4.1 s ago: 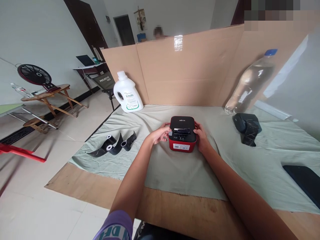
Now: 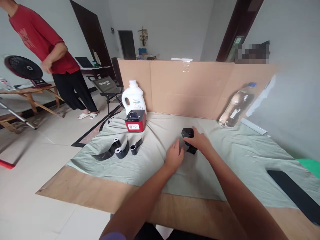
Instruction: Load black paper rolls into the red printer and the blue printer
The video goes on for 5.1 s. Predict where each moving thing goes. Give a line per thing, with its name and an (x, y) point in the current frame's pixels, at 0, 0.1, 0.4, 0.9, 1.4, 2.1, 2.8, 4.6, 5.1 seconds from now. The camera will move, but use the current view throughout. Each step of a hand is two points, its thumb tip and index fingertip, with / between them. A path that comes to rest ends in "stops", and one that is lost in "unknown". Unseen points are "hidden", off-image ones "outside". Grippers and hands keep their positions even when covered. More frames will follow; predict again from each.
small dark blue printer: (189, 139) (183, 143) stops
left hand: (183, 148)/(179, 139) (177, 145)/(179, 139) (174, 148)/(179, 140) (171, 150)/(177, 139) (168, 148)/(176, 139) (168, 147)/(178, 140) (174, 142)/(178, 138) (182, 136)/(185, 133) (183, 140)/(185, 140)
right hand: (184, 138)/(194, 127) (178, 139)/(189, 129) (175, 140)/(187, 131) (177, 137)/(184, 134) (189, 132)/(187, 130) (190, 132)/(189, 130) (189, 135)/(189, 131) (195, 134)/(192, 131) (194, 134)/(192, 131)

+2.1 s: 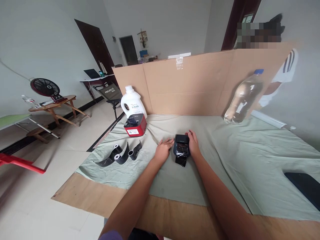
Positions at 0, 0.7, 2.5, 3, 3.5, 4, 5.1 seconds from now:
black paper roll with white core: hidden hidden (183, 141) (182, 142) (155, 138) (137, 160) (150, 153)
left hand: (167, 150)/(177, 142) (172, 145)/(177, 141) (180, 138)/(183, 135) (182, 143)/(184, 142) (157, 136)/(155, 138) (144, 162)/(140, 161) (119, 164)/(116, 160)

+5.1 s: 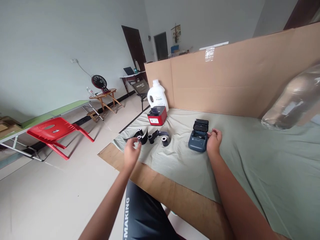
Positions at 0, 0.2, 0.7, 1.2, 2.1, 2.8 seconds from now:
black paper roll with white core: (139, 134) (135, 134) (159, 132) (191, 128) (197, 137) hidden
left hand: (140, 142)/(138, 139) (137, 133)/(137, 127) unknown
right hand: (212, 131)/(212, 130) (212, 132)/(213, 130) (212, 129)/(212, 127) (195, 129)/(193, 125) (202, 132)/(207, 126) (199, 135)/(200, 131)

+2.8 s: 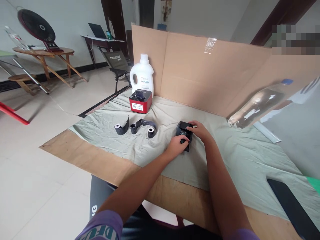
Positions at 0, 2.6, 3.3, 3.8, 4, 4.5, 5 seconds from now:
red printer with black lid: (141, 102) (141, 102) (141, 101) (156, 98) (184, 116) (190, 135) (189, 136)
small dark blue printer: (184, 135) (244, 139) stops
left hand: (187, 142)/(189, 142) (222, 115)/(219, 107) (134, 98)/(134, 98) (149, 101)/(148, 97) (177, 124)/(172, 109) (182, 141)/(180, 126) (180, 140)/(179, 126)
right hand: (187, 128)/(187, 124) (288, 131)/(279, 125) (146, 107)/(152, 101) (156, 109)/(171, 94) (180, 128)/(198, 112) (188, 145)/(204, 133) (188, 145)/(204, 133)

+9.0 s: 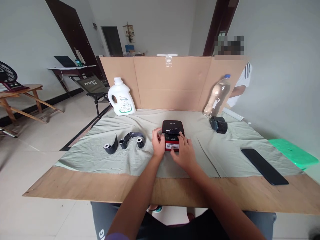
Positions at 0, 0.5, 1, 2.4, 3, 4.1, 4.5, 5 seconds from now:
black paper roll with white core: hidden hidden hidden hidden hidden hidden (172, 123) (127, 117)
right hand: (174, 148)/(177, 137) (174, 149)/(177, 136) (185, 137)/(183, 136) (175, 121)/(171, 118) (175, 121)/(171, 115) (173, 133)/(173, 135) (173, 124)/(173, 125) (127, 116)/(128, 119)

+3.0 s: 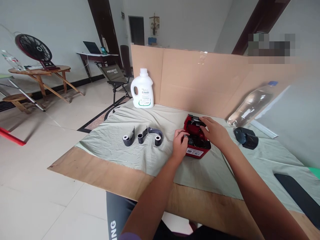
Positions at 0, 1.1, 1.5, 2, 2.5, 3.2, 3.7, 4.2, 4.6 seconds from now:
red printer with black lid: (197, 140) (197, 139) (197, 139) (196, 137) (196, 136) (196, 135) (196, 135) (200, 133) (200, 141)
thin black paper roll with dark core: (141, 138) (141, 138) (141, 138) (141, 138) (141, 138) (141, 138) (145, 139) (171, 124) (196, 126)
black paper roll with white core: hidden hidden (200, 128) (156, 113) (144, 116) (146, 120) stops
right hand: (202, 126)/(198, 118) (194, 138)/(194, 139) (201, 129)/(200, 130) (156, 111)/(156, 115) (145, 117)/(146, 113) (143, 117)/(142, 110) (145, 144)/(143, 140) (174, 124)/(171, 109) (201, 129)/(199, 120)

